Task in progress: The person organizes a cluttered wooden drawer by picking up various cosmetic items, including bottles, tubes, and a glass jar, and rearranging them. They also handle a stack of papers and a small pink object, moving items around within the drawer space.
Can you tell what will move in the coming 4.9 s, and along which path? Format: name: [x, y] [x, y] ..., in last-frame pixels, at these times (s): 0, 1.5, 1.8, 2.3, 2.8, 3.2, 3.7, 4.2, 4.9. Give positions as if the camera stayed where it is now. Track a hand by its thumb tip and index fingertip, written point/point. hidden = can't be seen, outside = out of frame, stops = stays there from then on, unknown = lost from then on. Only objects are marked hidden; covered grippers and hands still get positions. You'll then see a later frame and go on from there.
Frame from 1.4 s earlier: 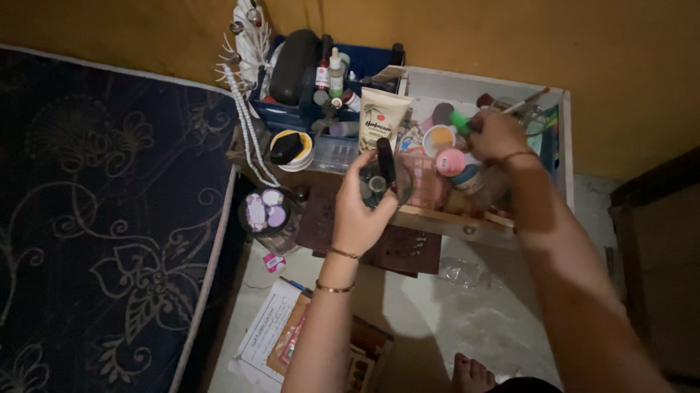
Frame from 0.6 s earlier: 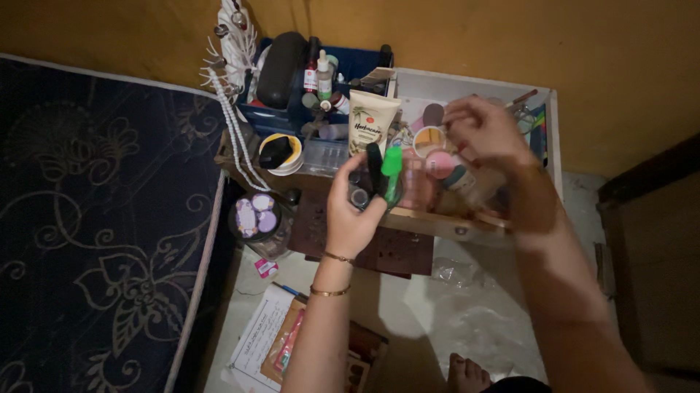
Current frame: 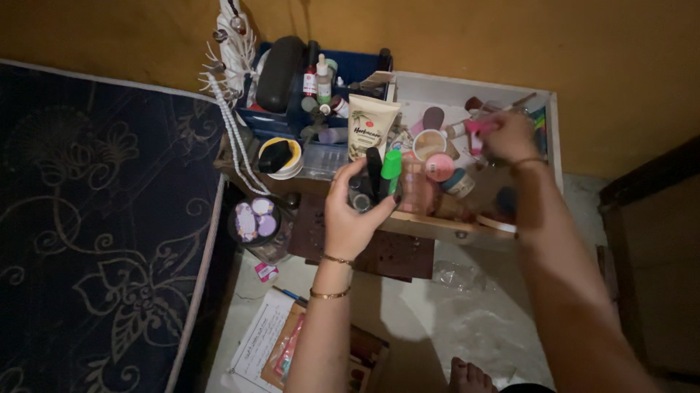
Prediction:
green-capped tube: [392, 171] [387, 164] [389, 163] [386, 164] [384, 167] [391, 161] [387, 175] [380, 186] [378, 184]
short hot-pink tube: [479, 129] [378, 191] [376, 194] [374, 198] hidden hidden hidden hidden hidden
slim light-pink stick: hidden [484, 129] [398, 175] [397, 183] [387, 201] hidden hidden hidden hidden
left hand: [390, 197]/[365, 161] [382, 188]/[364, 162] [387, 188]/[365, 157] [390, 197]/[362, 161] [399, 218]/[363, 155] [396, 215]/[367, 157] [386, 196]/[366, 162] stops
right hand: [481, 131]/[480, 122] [509, 111]/[506, 104] [426, 151]/[425, 137] [417, 160]/[412, 148] [397, 190]/[390, 181] [390, 187]/[384, 179] [407, 183]/[391, 172] [528, 119]/[534, 111] [516, 109]/[514, 92]

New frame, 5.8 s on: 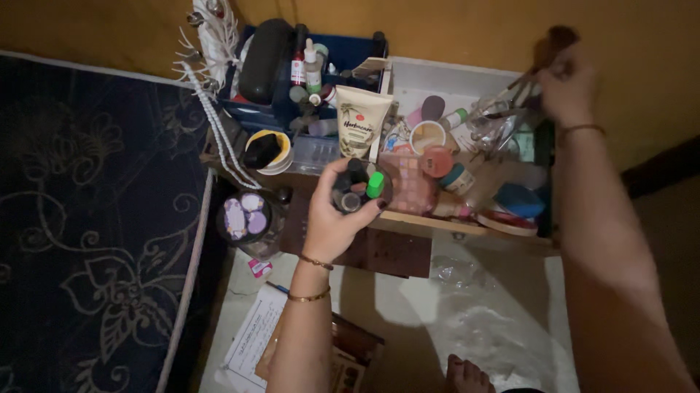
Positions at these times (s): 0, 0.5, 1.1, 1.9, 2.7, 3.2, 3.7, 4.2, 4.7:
brown makeup brush: [552, 46] [521, 91] [520, 103] [472, 87] [468, 130] [459, 106] [448, 117] stops
small clear glass jar: [492, 123] [492, 123] [488, 127] [483, 124] [482, 152] [470, 140] [465, 154] stops
right hand: [546, 74]/[551, 65] [519, 97]/[526, 80] [508, 119]/[535, 73] [478, 125]/[490, 97] [477, 162]/[480, 131] [468, 159]/[472, 132] [507, 100]/[501, 87] [496, 107]/[491, 103] [547, 94]/[539, 74]

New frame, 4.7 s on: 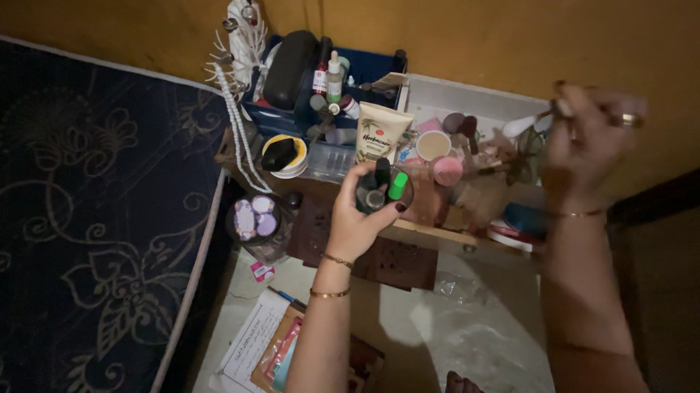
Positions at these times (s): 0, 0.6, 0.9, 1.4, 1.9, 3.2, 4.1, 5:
white-handled eyelash curler: [541, 117] [473, 158] [432, 177] [416, 204] [469, 187] [436, 181] stops
left hand: [401, 206]/[380, 170] [395, 204]/[376, 168] [395, 205]/[379, 168] [394, 203]/[379, 169] stops
right hand: [570, 115]/[564, 95] [443, 181]/[455, 177] [405, 227]/[406, 222] [416, 247]/[408, 249] [445, 230]/[450, 230] [429, 206]/[439, 188] [525, 157]/[522, 148] [480, 166]/[477, 155]

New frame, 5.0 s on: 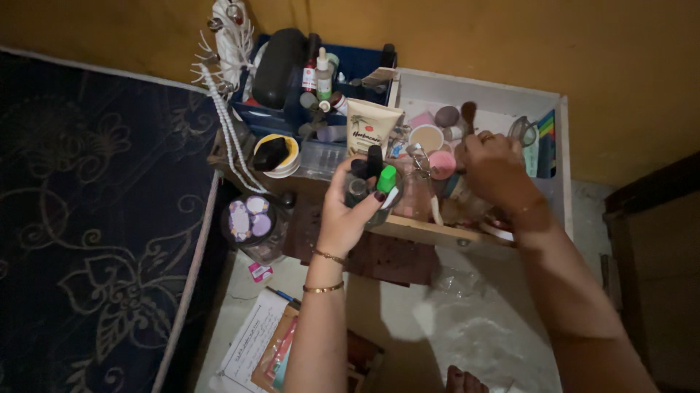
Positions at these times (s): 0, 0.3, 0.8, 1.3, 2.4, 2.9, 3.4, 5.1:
clear glass mug of cosmetics: [372, 192] [371, 192] [374, 195] [381, 188] [382, 209] [404, 223] [550, 158] [507, 122]
green-capped tube: [386, 180] [384, 181] [384, 184] [392, 176] [390, 197] [414, 209] [566, 144] [527, 112]
white-handled eyelash curler: [425, 178] [425, 178] [411, 188] [415, 193] [419, 197] [460, 219] [613, 163] hidden
left hand: [382, 195]/[367, 163] [380, 196]/[365, 166] [391, 212]/[367, 163] [400, 211]/[367, 162] [399, 239]/[376, 178] [425, 256]/[405, 179] [415, 217]/[399, 173] [295, 295]/[289, 275]
right hand: [471, 159]/[467, 149] [438, 193]/[444, 158] [389, 228]/[404, 173] [439, 195]/[429, 189] [439, 219]/[434, 222] [438, 258]/[438, 192] [530, 183]/[552, 134] [451, 248]/[462, 204]

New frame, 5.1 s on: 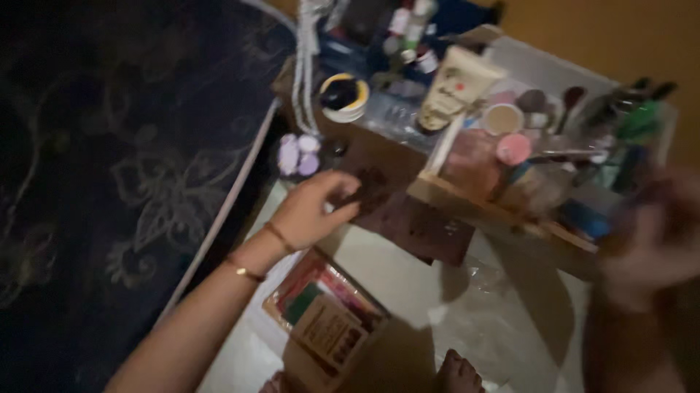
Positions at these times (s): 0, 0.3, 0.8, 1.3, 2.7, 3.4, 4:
stack of books and papers: [322, 317] [307, 302] [307, 286] [276, 269] outside outside outside
left hand: [352, 208]/[352, 188] [263, 293]/[256, 290] [327, 308]/[320, 303] [326, 274]/[319, 259] outside outside [620, 41]/outside
right hand: [543, 211]/[579, 169] [355, 285]/[353, 248] [325, 300]/[336, 265] [324, 301]/[343, 247] outside [698, 36]/outside [690, 53]/outside

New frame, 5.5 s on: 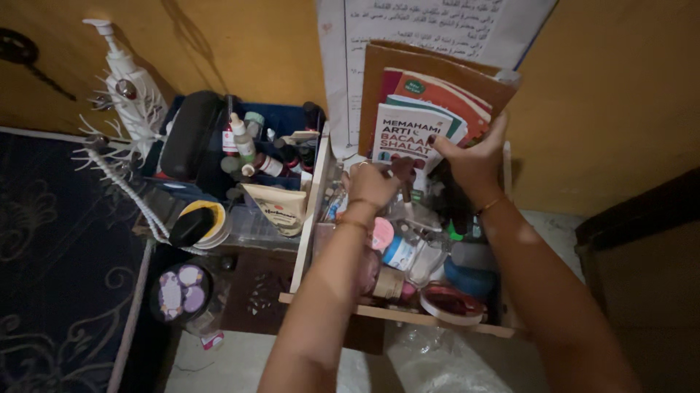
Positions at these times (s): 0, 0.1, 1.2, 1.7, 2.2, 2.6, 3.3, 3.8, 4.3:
clear glass mug of cosmetics: [451, 203] [451, 203] [451, 203] [450, 217] [490, 170] [494, 152] [499, 153] [477, 156] [470, 158]
green-capped tube: [456, 230] [456, 230] hidden [455, 233] [525, 164] [520, 148] [532, 151] [489, 153] [492, 161]
white-handled eyelash curler: hidden hidden hidden hidden [499, 175] [496, 150] [504, 161] [477, 157] [465, 164]
stack of books and papers: [424, 104] [423, 108] [415, 121] stops
left hand: [410, 179]/[390, 175] [414, 178]/[387, 175] [365, 197]/[368, 188] [355, 316]/[358, 296] [367, 325]/[369, 307] [463, 221]/[464, 206] [489, 191]/[460, 192] [479, 200]/[455, 180] [452, 189]/[440, 162]
right hand: [437, 137]/[478, 105] [435, 141]/[475, 108] [455, 169]/[479, 131] [469, 222]/[457, 199] [526, 162]/[528, 154] [532, 148]/[526, 149] [544, 150]/[536, 139] [505, 152]/[507, 154] [497, 138]/[531, 102]

